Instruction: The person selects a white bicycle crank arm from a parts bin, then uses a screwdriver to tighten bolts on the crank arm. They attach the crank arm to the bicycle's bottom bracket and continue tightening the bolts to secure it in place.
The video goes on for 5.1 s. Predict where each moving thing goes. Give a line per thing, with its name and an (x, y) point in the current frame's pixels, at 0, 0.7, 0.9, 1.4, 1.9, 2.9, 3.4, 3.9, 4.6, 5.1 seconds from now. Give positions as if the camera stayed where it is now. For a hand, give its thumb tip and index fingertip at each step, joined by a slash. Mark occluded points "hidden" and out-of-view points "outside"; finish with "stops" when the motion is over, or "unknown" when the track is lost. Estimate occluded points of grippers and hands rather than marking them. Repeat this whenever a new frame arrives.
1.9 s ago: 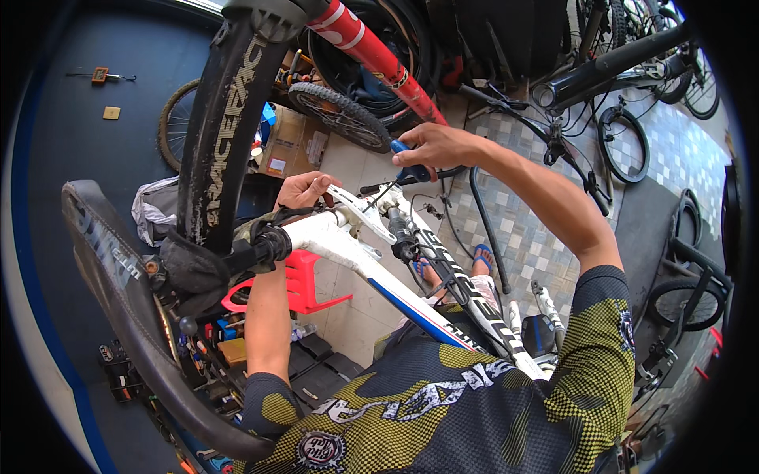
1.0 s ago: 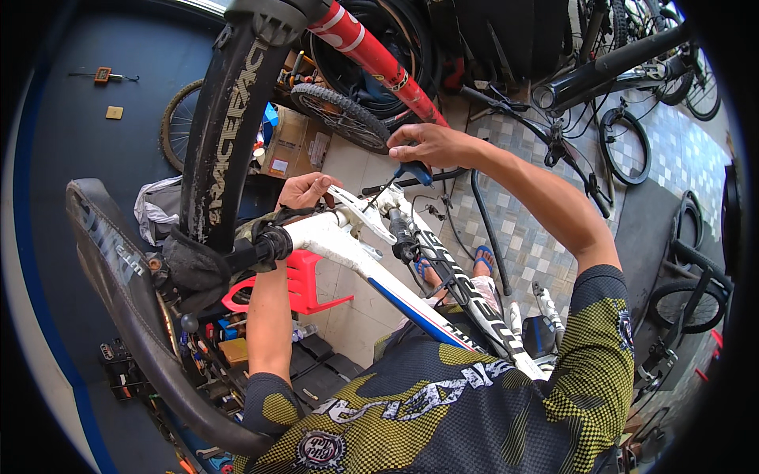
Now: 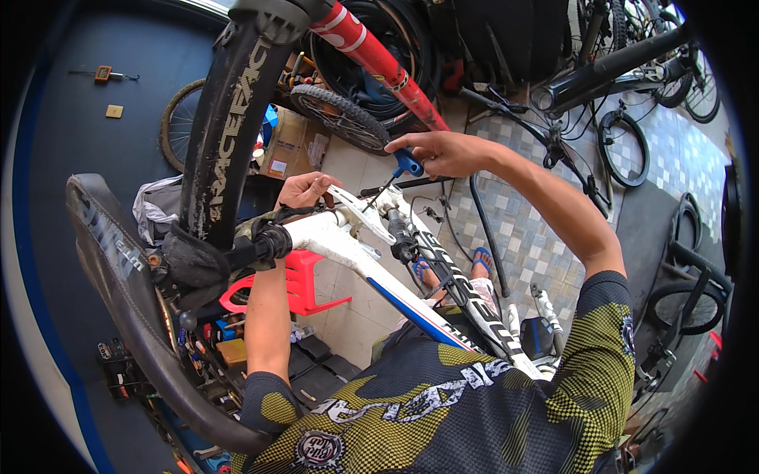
left hand: (328, 176)/(339, 187) (328, 177)/(338, 189) (328, 177)/(339, 189) (328, 177)/(338, 189) (328, 177)/(338, 187) (325, 179)/(331, 186) (325, 179)/(330, 186) (318, 176)/(327, 183) (291, 201)/(322, 185) (283, 185)/(318, 179)
right hand: (413, 173)/(391, 153) (404, 165)/(390, 149) (431, 180)/(392, 154) (416, 179)/(389, 151) (402, 179)/(394, 149) (416, 172)/(399, 165) (407, 179)/(401, 163) (401, 177)/(406, 162) (404, 181)/(392, 157) (395, 168)/(396, 156)

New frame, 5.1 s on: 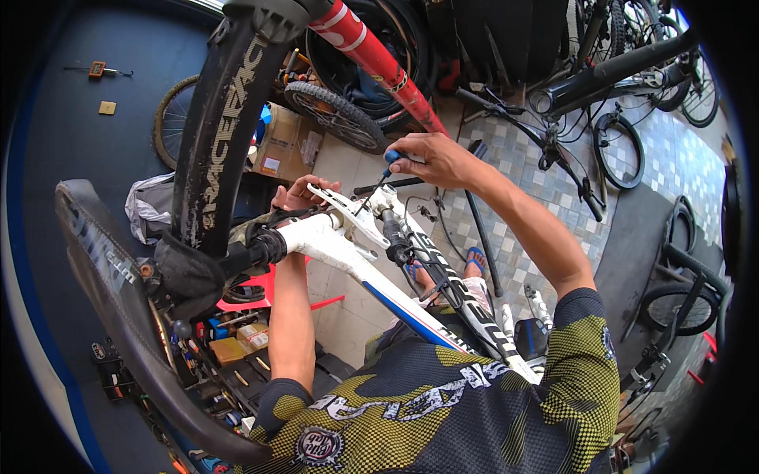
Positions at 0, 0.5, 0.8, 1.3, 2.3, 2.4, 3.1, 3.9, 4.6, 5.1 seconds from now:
blue T-handle hex key: (388, 169) (389, 170) (390, 170) (431, 134) outside outside (311, 453) (273, 459) (305, 459) hidden
dark grey cloth rag: hidden hidden hidden hidden hidden hidden hidden outside outside (295, 461)
left hand: (277, 186)/(312, 179) (289, 196)/(312, 183) (288, 195)/(312, 183) (297, 197)/(325, 189) (340, 200)/(348, 199) (357, 233)/(362, 236) (348, 389)/(357, 392) (298, 458)/(303, 459) outside (289, 459)/(293, 466)
right hand: (391, 170)/(392, 157) (387, 164)/(397, 164) (387, 165)/(398, 165) (428, 141)/(433, 127) outside outside (310, 461)/(318, 453) (272, 456)/(272, 462) (303, 455)/(302, 461) (296, 458)/(322, 458)

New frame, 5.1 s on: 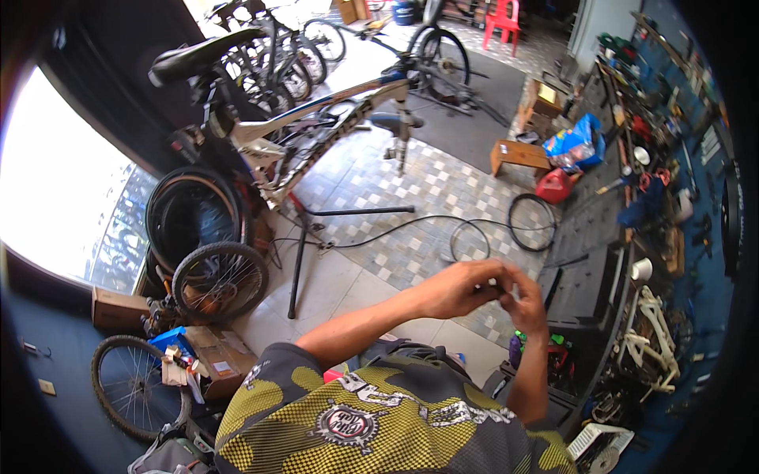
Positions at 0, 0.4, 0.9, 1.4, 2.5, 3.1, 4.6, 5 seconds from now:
dark grey cloth rag: (495, 286) (331, 255) (324, 191) (311, 172) stops
left hand: (494, 296)/(503, 285) (316, 227)/(314, 220) (229, 140)/(234, 137) (282, 150)/(290, 153) (277, 143)/(287, 144) (278, 136)/(288, 141) (277, 152)/(292, 150) (286, 145)/(296, 149)
right hand: (499, 300)/(496, 268) (333, 253)/(336, 255) (307, 190)/(307, 180) (293, 172)/(297, 172) (304, 178)/(306, 168) (309, 180)/(304, 162) (303, 184)/(295, 167) (308, 183)/(304, 166)

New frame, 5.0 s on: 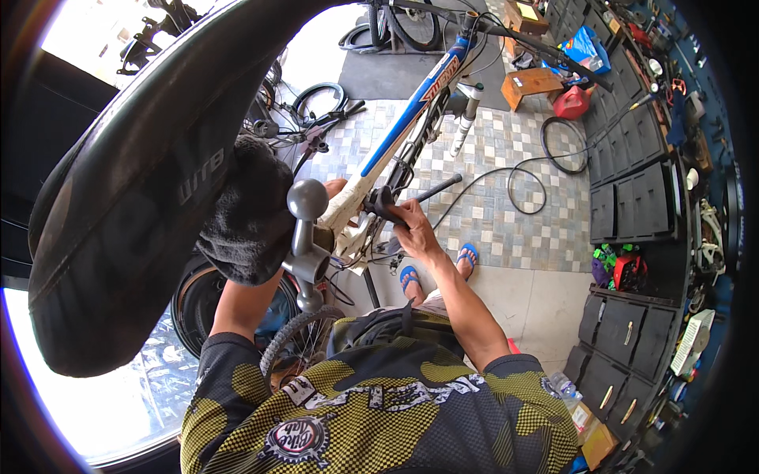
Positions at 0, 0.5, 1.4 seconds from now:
dark grey cloth rag: (387, 210) (388, 210) (435, 205)
right hand: (400, 225)/(386, 207) (387, 225)/(377, 205) (411, 198)/(421, 187)

